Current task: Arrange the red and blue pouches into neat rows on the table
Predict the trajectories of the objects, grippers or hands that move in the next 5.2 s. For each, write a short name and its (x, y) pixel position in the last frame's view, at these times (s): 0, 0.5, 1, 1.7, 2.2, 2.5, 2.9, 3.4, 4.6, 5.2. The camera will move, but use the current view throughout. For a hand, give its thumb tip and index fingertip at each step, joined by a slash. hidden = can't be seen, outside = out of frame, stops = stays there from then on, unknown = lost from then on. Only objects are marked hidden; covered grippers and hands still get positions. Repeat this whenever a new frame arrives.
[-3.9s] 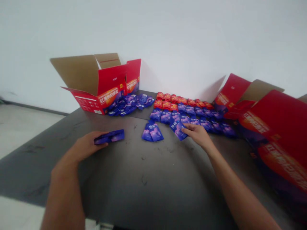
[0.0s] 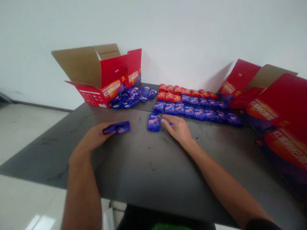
blue pouch: (176, 126) (176, 128) (177, 128) (179, 128) (173, 126) (169, 125) (169, 125) hidden hidden (169, 126)
bunch of blue pouches: (113, 128) (107, 121) (128, 119) (160, 117) (138, 108) (137, 108) (143, 111) (166, 123) (166, 127) (157, 121)
blue pouch: hidden hidden hidden hidden hidden hidden hidden hidden (190, 113) (186, 128)
left hand: (116, 131)/(117, 123) (109, 120)/(106, 117) unknown
right hand: (164, 122)/(161, 117) (185, 131)/(181, 127) (184, 127)/(182, 125) (178, 132)/(178, 125) (170, 134)/(166, 128) (167, 133)/(163, 127) (167, 133)/(162, 126) (180, 122)/(172, 127) (195, 117)/(191, 115) (182, 133)/(185, 129)

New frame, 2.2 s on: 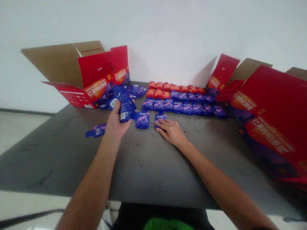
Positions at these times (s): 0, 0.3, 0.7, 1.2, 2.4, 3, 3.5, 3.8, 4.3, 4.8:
bunch of blue pouches: (123, 105) (122, 106) (128, 108) (151, 119) (153, 123) (144, 117) (143, 117) (142, 116) (142, 115) (140, 114)
blue pouch: hidden hidden hidden hidden (175, 107) (173, 123) (178, 121) (173, 125) stops
left hand: (119, 100)/(126, 96) (119, 100)/(125, 96) (127, 101)/(134, 98) (151, 112)/(155, 111) (151, 114)/(160, 115) (142, 110)/(149, 107) (140, 109)/(149, 107) (140, 108)/(148, 106) (139, 107)/(147, 105) (137, 107)/(144, 103)
right hand: (158, 129)/(155, 124) (155, 129)/(151, 123) (155, 129)/(151, 122) (163, 117)/(157, 122) (180, 111)/(176, 109) (169, 128)/(173, 123) (178, 125)/(179, 119) (174, 133)/(173, 125) (172, 138)/(169, 126) (173, 135)/(169, 127)

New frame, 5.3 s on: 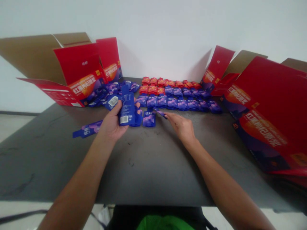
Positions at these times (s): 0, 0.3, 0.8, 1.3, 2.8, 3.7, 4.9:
bunch of blue pouches: (126, 109) (126, 109) (122, 107) (123, 107) (147, 133) (144, 125) (128, 117)
blue pouch: (161, 114) (152, 113) (148, 117) (149, 117) hidden hidden (150, 119)
blue pouch: hidden hidden hidden hidden (160, 126) (160, 110) (164, 120)
left hand: (121, 100)/(130, 97) (120, 99)/(130, 96) (116, 98)/(127, 94) (117, 98)/(128, 95) (149, 118)/(154, 118) (151, 117)/(150, 113) (127, 104)/(127, 107)
right hand: (168, 119)/(162, 114) (159, 118)/(153, 113) (147, 122)/(146, 121) (149, 124)/(147, 122) (160, 129)/(160, 128) (158, 122)/(156, 120) (167, 119)/(165, 121)

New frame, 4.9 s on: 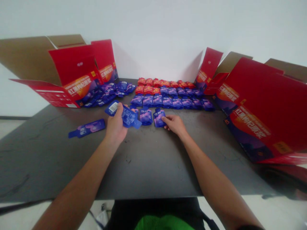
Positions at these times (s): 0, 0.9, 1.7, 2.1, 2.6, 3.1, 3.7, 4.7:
bunch of blue pouches: (124, 115) (126, 115) (128, 117) (136, 116) (147, 125) (144, 116) (158, 115) (157, 117)
left hand: (122, 103)/(123, 106) (126, 102)/(128, 107) (127, 104)/(130, 107) (131, 103)/(139, 107) (125, 102)/(151, 109) (144, 110)/(149, 111) (141, 111)/(143, 109) (140, 111)/(142, 112)
right hand: (162, 117)/(161, 119) (161, 118)/(165, 115) (160, 116)/(164, 116) (143, 127)/(147, 115) (162, 118)/(158, 118) (155, 112)/(150, 111) (161, 115)/(160, 116) (161, 116)/(163, 115)

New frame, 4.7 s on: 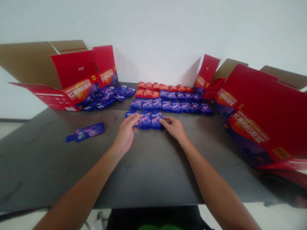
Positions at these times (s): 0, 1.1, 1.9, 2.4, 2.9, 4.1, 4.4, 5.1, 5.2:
blue pouch: (88, 132) (75, 133) (83, 118) (176, 119) (171, 125) (176, 120) (175, 126) (173, 125) (172, 124)
left hand: (139, 115)/(141, 116) (146, 121)/(147, 127) (142, 120)/(143, 125) (139, 118)/(142, 122) (126, 112)/(130, 116) (117, 113)/(118, 114) stops
right hand: (161, 120)/(163, 119) (85, 144)/(82, 138) (88, 116)/(89, 117) (178, 113)/(179, 119) (175, 120)/(173, 119) (181, 116)/(180, 112) (172, 119)/(172, 117) (171, 133)/(168, 125) (171, 133)/(168, 124)

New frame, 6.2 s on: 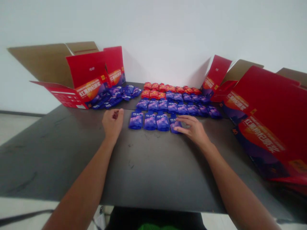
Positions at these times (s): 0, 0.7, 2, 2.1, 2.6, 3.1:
blue pouch: hidden hidden (141, 123) (145, 122) (154, 111) (178, 124)
left hand: (122, 110)/(121, 113) (108, 109)/(118, 115) (133, 110)/(138, 117) (140, 115)/(142, 120) (149, 119)/(147, 122) (136, 113)/(141, 118)
right hand: (176, 128)/(177, 122) (118, 106)/(111, 104) (140, 118)/(137, 119) (143, 117)/(141, 116) (154, 118)/(156, 124) (183, 121)/(184, 128)

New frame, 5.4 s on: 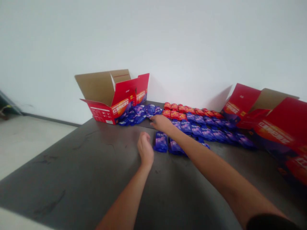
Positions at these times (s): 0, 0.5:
right hand: (152, 123)/(150, 120) (152, 116)/(153, 117)

